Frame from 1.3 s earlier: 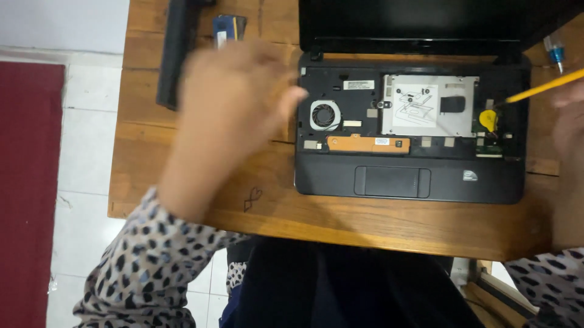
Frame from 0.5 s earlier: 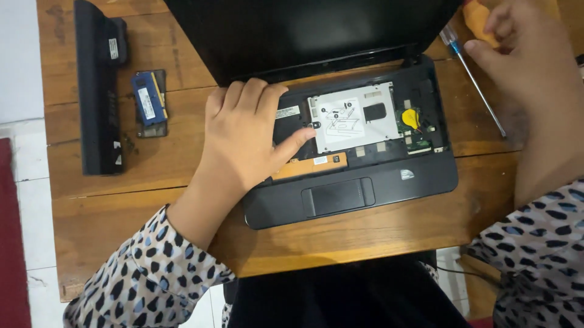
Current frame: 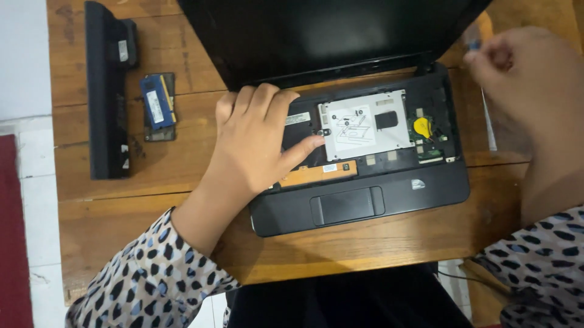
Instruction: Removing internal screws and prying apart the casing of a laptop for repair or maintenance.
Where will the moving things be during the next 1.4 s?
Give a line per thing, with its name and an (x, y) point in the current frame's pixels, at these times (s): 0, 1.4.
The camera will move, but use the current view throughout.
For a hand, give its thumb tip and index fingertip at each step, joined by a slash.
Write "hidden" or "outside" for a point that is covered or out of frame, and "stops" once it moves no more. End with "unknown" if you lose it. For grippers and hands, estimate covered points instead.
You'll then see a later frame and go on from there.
metal screwdriver with clear blue handle: (482, 87) (513, 40)
right hand: (471, 56)/(482, 61) (545, 13)/(519, 21)

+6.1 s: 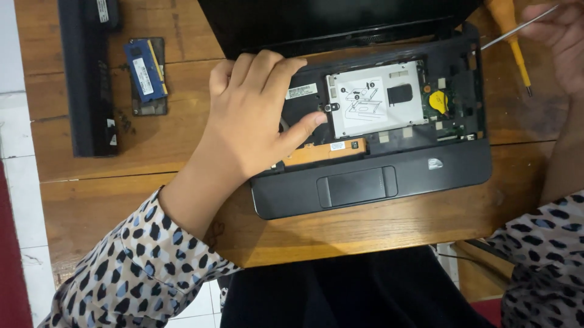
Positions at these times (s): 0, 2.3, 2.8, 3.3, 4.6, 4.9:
metal screwdriver with clear blue handle: (534, 21) hidden (533, 59) (540, 69) stops
black laptop palmrest cover: (370, 164) (405, 204) (395, 239) (440, 264) hidden hidden
left hand: (321, 116)/(299, 65) (213, 85)/(227, 68) (174, 85)/(207, 69) (122, 89)/(170, 74) (276, 129)/(284, 85) (331, 247)/(347, 154)

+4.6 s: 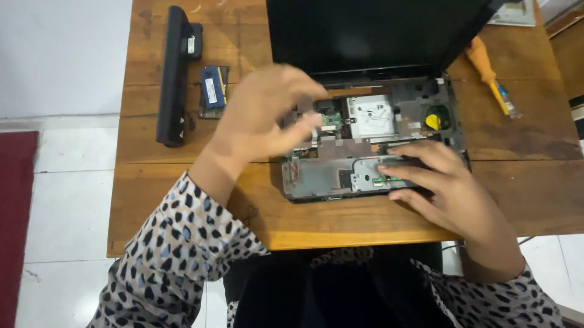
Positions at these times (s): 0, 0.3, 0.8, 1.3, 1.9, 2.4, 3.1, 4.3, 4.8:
yellow-orange screwdriver: (487, 75) (487, 75) (487, 75) (515, 93) (467, 123) (462, 130) (460, 130) (451, 129) (452, 130)
left hand: (318, 118)/(322, 94) (353, 222)/(365, 150) (349, 203)/(364, 153) (366, 209)/(369, 150) (365, 206)/(365, 160) (365, 205)/(363, 160) stops
right hand: (392, 197)/(381, 171) (397, 199)/(389, 173) (471, 72)/(495, 45) (506, 106)/(483, 103) (485, 133)/(460, 125) (479, 137)/(461, 127) (456, 137)/(439, 146) (460, 124)/(454, 120) (454, 125)/(454, 121)

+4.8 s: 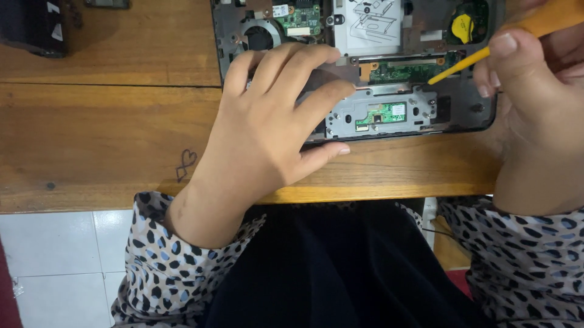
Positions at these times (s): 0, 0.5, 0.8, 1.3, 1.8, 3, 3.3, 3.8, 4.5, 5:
right hand: (498, 34)/(499, 26) (507, 39)/(488, 49) (486, 50)/(486, 68) (518, 33)/(489, 32) (501, 36)/(489, 32) (517, 31)/(476, 49) (514, 43)/(496, 31) (516, 29)/(492, 26) (513, 27)/(479, 31) (516, 29)/(486, 22)

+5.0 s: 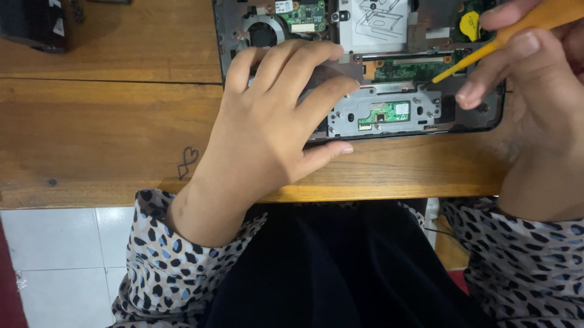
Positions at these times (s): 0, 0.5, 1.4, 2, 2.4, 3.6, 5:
yellow-orange screwdriver: (511, 35) (511, 38) (515, 40) (514, 46) (514, 46) (515, 42) (515, 40)
right hand: (524, 28)/(493, 20) (516, 33)/(476, 28) (511, 35)/(500, 24) (502, 51)/(481, 46) (514, 41)/(494, 64) (523, 44)/(487, 59) (530, 47)/(497, 29)

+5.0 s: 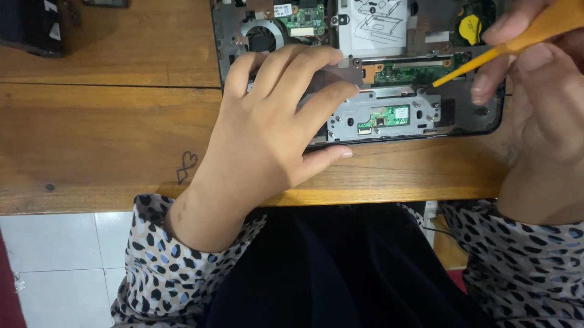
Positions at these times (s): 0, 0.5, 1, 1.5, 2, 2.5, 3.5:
yellow-orange screwdriver: (516, 43) (526, 47) (532, 51) (538, 41) (533, 40) (536, 32) (521, 34)
left hand: (350, 154)/(351, 90) (356, 156)/(350, 94) (415, 115)/(400, 77) outside outside (141, 30)/(165, 32) outside
right hand: (530, 50)/(498, 31) (570, 34)/(540, 30) (580, 29)/(546, 34) outside/(553, 17) (577, 19)/(551, 20) outside/(555, 13) (571, 21)/(540, 14)

